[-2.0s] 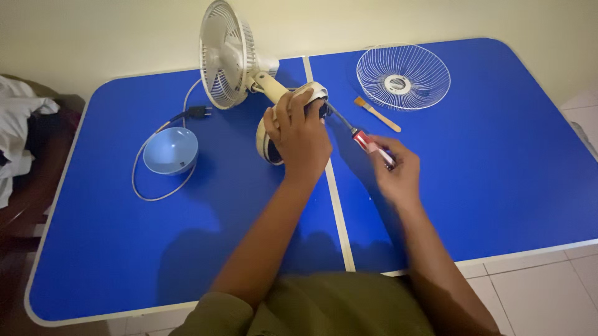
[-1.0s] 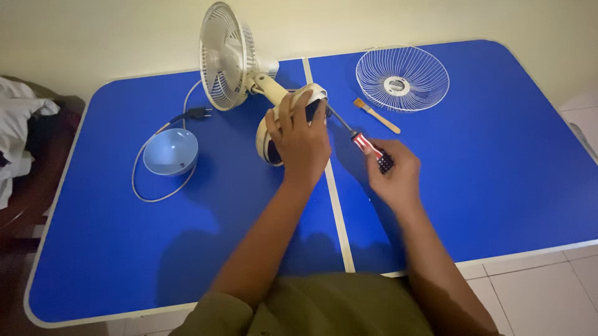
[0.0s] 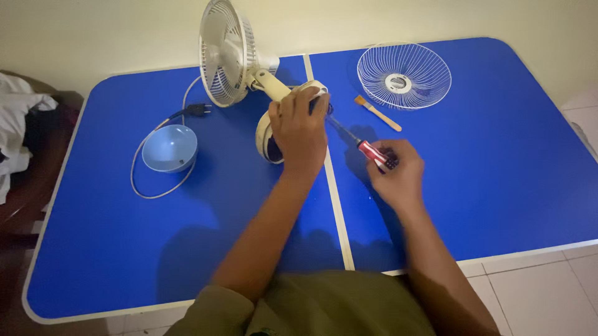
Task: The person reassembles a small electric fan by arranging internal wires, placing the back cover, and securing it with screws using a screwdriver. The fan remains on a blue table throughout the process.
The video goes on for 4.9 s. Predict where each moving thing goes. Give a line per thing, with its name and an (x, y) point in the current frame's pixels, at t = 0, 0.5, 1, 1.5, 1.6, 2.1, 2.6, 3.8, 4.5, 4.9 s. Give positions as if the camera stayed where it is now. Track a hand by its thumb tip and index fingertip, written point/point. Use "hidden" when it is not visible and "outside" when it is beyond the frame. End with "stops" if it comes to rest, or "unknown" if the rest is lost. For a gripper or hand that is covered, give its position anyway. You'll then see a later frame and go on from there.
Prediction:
small cream electric fan: (267, 82) (265, 82) (264, 83) (262, 84) (262, 82) (263, 83) (265, 82) (281, 103) stops
screwdriver with stars-and-stripes handle: (364, 147) (357, 155) (368, 168) stops
left hand: (322, 109)/(324, 95) (314, 103)/(316, 88) (309, 113)/(316, 95) (306, 113)/(315, 96) (306, 112)/(316, 95) (309, 111)/(315, 96) (307, 113)/(293, 89) (290, 94)/(276, 74) (311, 96)/(276, 81) (307, 96)/(277, 84)
right hand: (371, 159)/(376, 147) (363, 164)/(368, 154) (330, 108)/(331, 109) (326, 101)/(327, 103) (324, 102)/(326, 102) (323, 106)/(326, 99) (335, 101)/(336, 98) (339, 100)/(341, 93) (329, 108)/(334, 102) (331, 108)/(330, 98)

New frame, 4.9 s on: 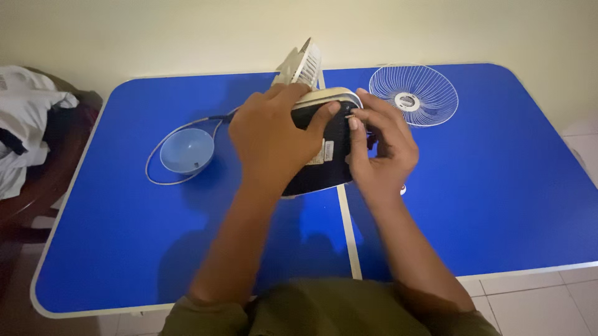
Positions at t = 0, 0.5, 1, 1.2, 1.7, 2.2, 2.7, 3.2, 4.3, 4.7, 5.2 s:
small cream electric fan: (310, 108) (317, 109) (319, 110) (320, 110) (319, 110) (319, 111) (319, 112) (318, 111) (306, 98) (304, 101) (299, 97)
screwdriver with stars-and-stripes handle: (403, 189) (403, 189) (403, 189) (403, 189) (403, 189) (403, 189) (403, 189) (403, 189) (403, 189) (369, 166) (396, 145)
left hand: (334, 106)/(306, 93) (342, 113)/(315, 101) (350, 116)/(322, 103) (349, 117)/(323, 104) (350, 118)/(320, 105) (351, 119)/(321, 105) (349, 120)/(320, 105) (350, 121)/(322, 106) (334, 125)/(317, 104) (335, 134)/(326, 112) (331, 130)/(324, 106)
right hand: (355, 118)/(355, 109) (359, 122)/(367, 113) (364, 126)/(367, 118) (365, 126)/(368, 119) (366, 123)/(375, 111) (360, 123)/(362, 101) (361, 124)/(360, 100) (358, 125)/(358, 103) (364, 147)/(372, 125) (365, 176)/(379, 171) (393, 159)/(399, 152)

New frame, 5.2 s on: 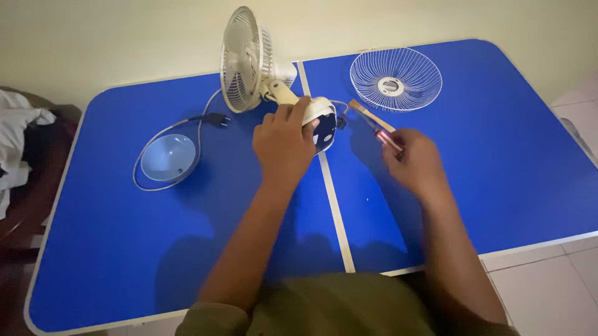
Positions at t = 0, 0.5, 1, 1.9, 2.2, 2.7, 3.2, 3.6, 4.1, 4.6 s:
screwdriver with stars-and-stripes handle: (381, 134) (376, 151) (373, 150) (367, 152) (372, 145) (368, 149) (362, 154) (373, 148) (271, 142) (206, 154)
left hand: (316, 123)/(306, 98) (326, 124)/(306, 101) (326, 121)/(307, 102) (326, 123)/(307, 99) (324, 121)/(306, 100) (323, 120)/(305, 102) (323, 122)/(303, 101) (320, 122)/(302, 92) (211, 116)/(212, 107) (170, 152)/(168, 142)
right hand: (382, 147)/(389, 140) (378, 159)/(382, 146) (375, 160)/(379, 146) (368, 157)/(365, 156) (371, 153)/(377, 145) (366, 158)/(376, 152) (365, 152)/(363, 166) (368, 156)/(373, 154) (287, 159)/(291, 150) (243, 177)/(244, 169)

